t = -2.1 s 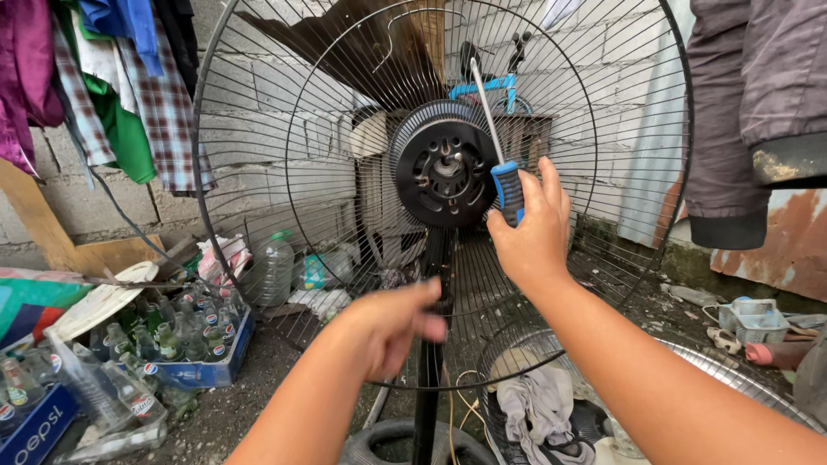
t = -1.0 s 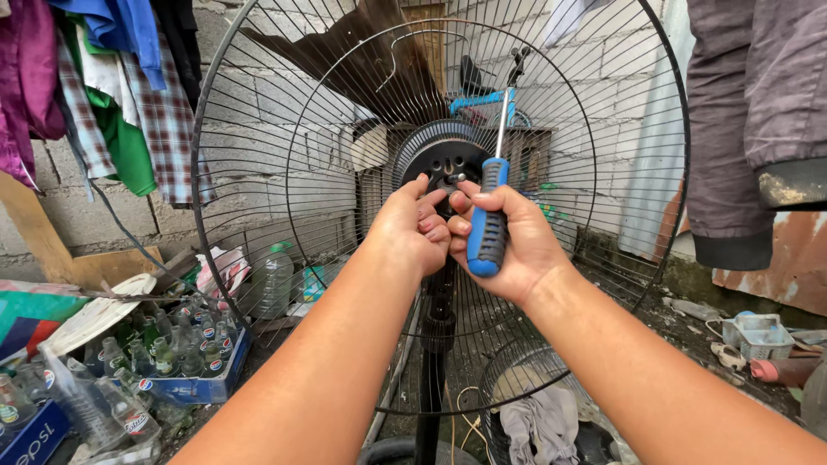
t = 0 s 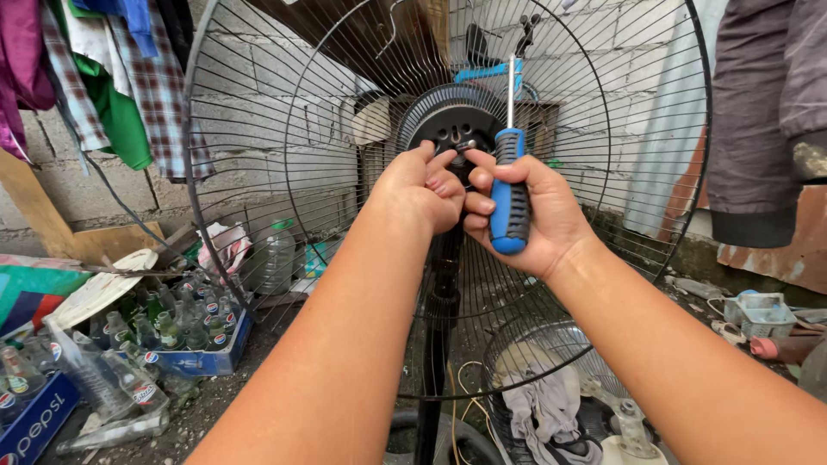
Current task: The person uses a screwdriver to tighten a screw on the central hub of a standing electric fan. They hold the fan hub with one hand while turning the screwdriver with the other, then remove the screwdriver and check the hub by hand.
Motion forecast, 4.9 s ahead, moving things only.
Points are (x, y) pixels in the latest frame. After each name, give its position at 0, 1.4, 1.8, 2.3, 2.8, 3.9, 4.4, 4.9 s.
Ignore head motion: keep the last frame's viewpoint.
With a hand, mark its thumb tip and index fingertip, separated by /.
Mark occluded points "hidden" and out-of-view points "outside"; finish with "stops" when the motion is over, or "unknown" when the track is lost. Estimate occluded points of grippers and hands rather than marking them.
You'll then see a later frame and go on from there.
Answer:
blue and black screwdriver: (510, 155) (528, 250) (460, 250) (534, 205) (550, 141) (520, 190) stops
small silver screw: hidden hidden (438, 279) (490, 225) hidden (519, 139) (531, 135) (530, 134)
left hand: (422, 147)/(451, 151) (398, 261)/(423, 244) (426, 248)/(461, 243) (404, 200)/(430, 204) (415, 141)/(418, 147) (423, 158)/(444, 151) (410, 154)/(444, 142) (409, 154)/(450, 144)
right hand: (503, 168)/(472, 154) (491, 253)/(501, 265) (441, 285)/(437, 275) (497, 222)/(496, 212) (513, 136)/(508, 142) (532, 137)/(521, 149) (541, 129)/(528, 139) (543, 126)/(531, 134)

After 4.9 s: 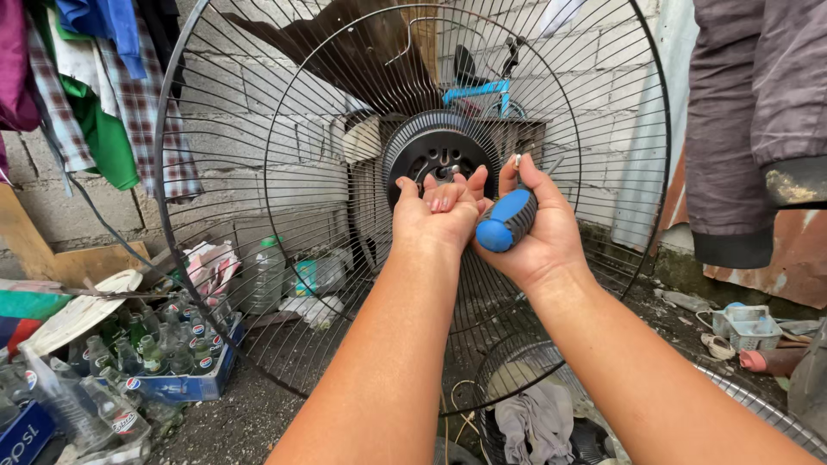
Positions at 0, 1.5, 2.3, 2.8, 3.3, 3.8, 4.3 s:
blue and black screwdriver: (510, 216) (528, 257) (569, 282) (564, 290) stops
left hand: (399, 177)/(439, 168) (367, 273)/(370, 263) (325, 288)/(320, 283) (333, 304)/(339, 303) (331, 313)/(328, 303) (342, 317)/(339, 311) (349, 319)/(335, 316)
right hand: (529, 153)/(517, 160) (500, 275)/(509, 269) (538, 294)/(543, 284) (541, 306)/(551, 282) (546, 301)/(555, 278) (543, 297)/(558, 267) (546, 300)/(564, 284)

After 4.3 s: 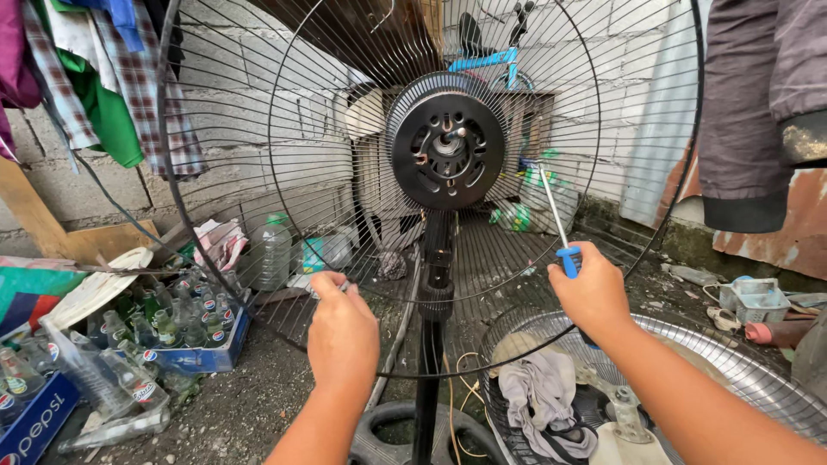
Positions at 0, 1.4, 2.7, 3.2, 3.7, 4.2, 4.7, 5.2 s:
blue and black screwdriver: (569, 257) (583, 256) (569, 250) (559, 246) (560, 249) (561, 243) (574, 237) (570, 227)
black wire fan grille with round hub plate: (448, 147) (470, 123) (450, 138) (441, 138) (447, 136) (450, 132) (450, 133) (438, 124)
left hand: (354, 288)/(340, 286) (390, 297)/(393, 316) (396, 317)/(395, 332) (392, 316)/(392, 334) (390, 313)/(388, 327) (392, 311)/(387, 317) (405, 314)/(400, 329) (397, 308)/(393, 327)
right hand: (551, 268)/(569, 253) (557, 262)/(580, 280) (547, 261)/(567, 275) (539, 256)/(560, 271) (541, 262)/(559, 281) (541, 261)/(557, 280) (558, 254)/(576, 274) (553, 244)/(576, 264)

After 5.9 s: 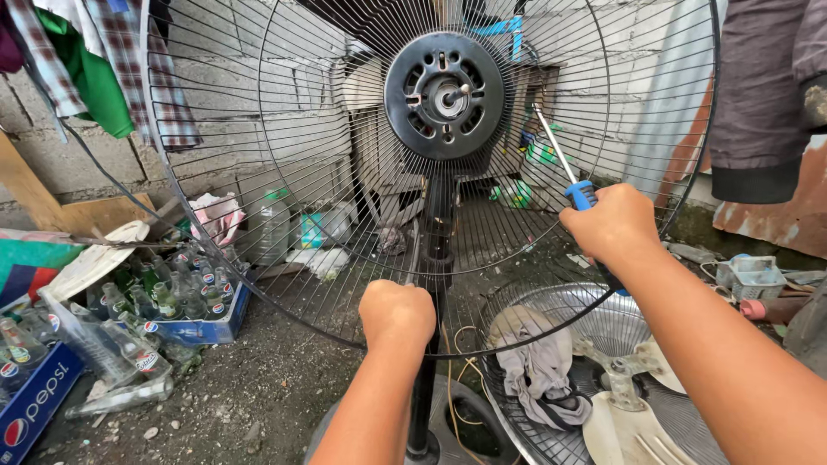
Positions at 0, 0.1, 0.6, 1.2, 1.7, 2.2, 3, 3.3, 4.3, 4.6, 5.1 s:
blue and black screwdriver: (580, 195) (582, 194) (598, 180) (587, 208) (577, 213) (572, 223) (567, 217) (565, 224) (568, 219) (531, 175) (499, 91)
left hand: (411, 287)/(405, 301) (415, 289)/(409, 302) (425, 290)/(419, 305) (410, 284)/(405, 299) (402, 287)/(396, 301) (394, 280)/(391, 295) (394, 276)/(388, 287) (394, 277)/(390, 284) (398, 284)/(397, 290) stops
right hand: (567, 214)/(587, 233) (568, 213)/(590, 231) (584, 205)/(604, 214) (567, 227)/(587, 243) (557, 229)/(576, 243) (551, 235)/(568, 251) (556, 236)/(561, 250) (554, 246)/(561, 253) (544, 233)/(556, 245) (514, 185)/(524, 164) (471, 105)/(486, 95)

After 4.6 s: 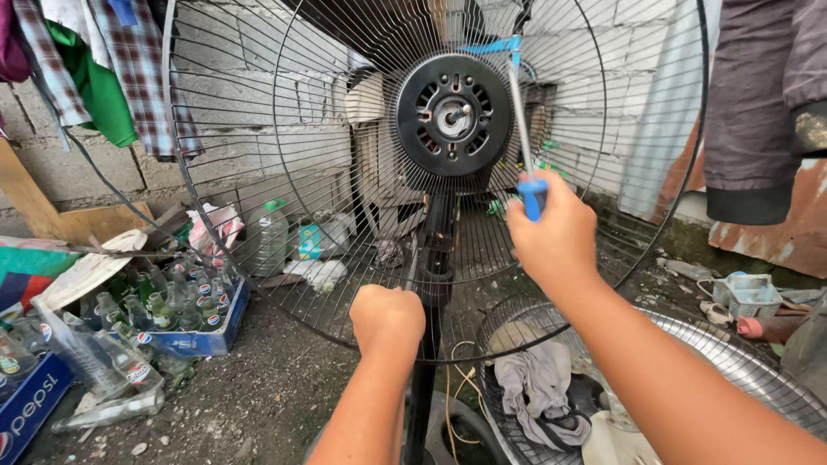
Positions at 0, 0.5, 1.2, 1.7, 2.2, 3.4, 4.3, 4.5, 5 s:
blue and black screwdriver: (531, 191) (501, 111) (504, 96) (509, 89) (521, 93) (532, 91) (549, 115) (544, 109) (540, 109)
small silver screw: hidden hidden hidden hidden hidden (482, 97) (501, 125) stops
left hand: (401, 293)/(398, 305) (402, 292)/(399, 305) (396, 299)/(394, 297) (409, 202)/(403, 193) (461, 149)/(463, 83) (464, 147)/(457, 91) stops
right hand: (514, 201)/(524, 181) (473, 124)/(487, 114) (473, 110)/(489, 117) (476, 108)/(490, 117) (489, 110)/(495, 117) (490, 103)/(489, 98) (507, 131)/(509, 122) (503, 127)/(508, 119) (501, 128)/(503, 124)

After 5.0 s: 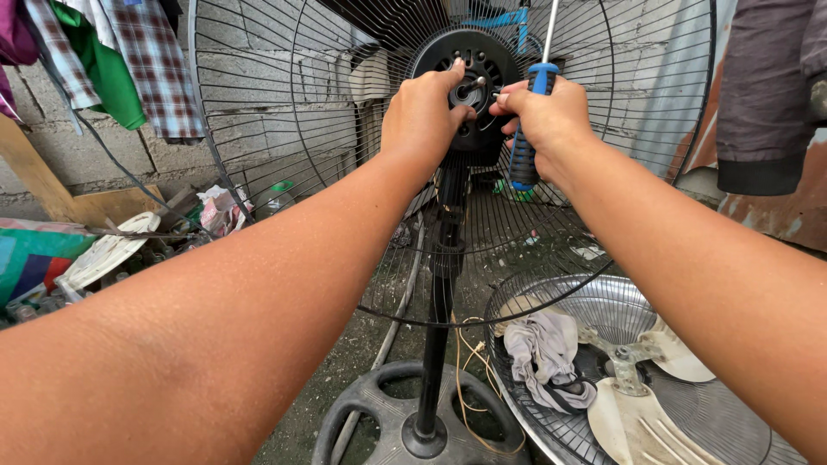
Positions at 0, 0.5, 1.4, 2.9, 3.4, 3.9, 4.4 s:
blue and black screwdriver: (541, 78) (530, 72) (525, 73) (520, 143) (516, 165) (529, 172) (540, 156)
left hand: (469, 118)/(461, 60) (470, 118)/(462, 61) (467, 115)/(459, 61) (463, 122)/(447, 60) (456, 101)/(455, 129) (496, 110)/(506, 143) (508, 106)/(508, 127)
right hand: (502, 98)/(505, 94) (495, 96)/(505, 93) (491, 89)/(503, 90) (514, 136)/(516, 142) (515, 152)/(502, 165) (551, 154)/(511, 164) (558, 136)/(518, 144)

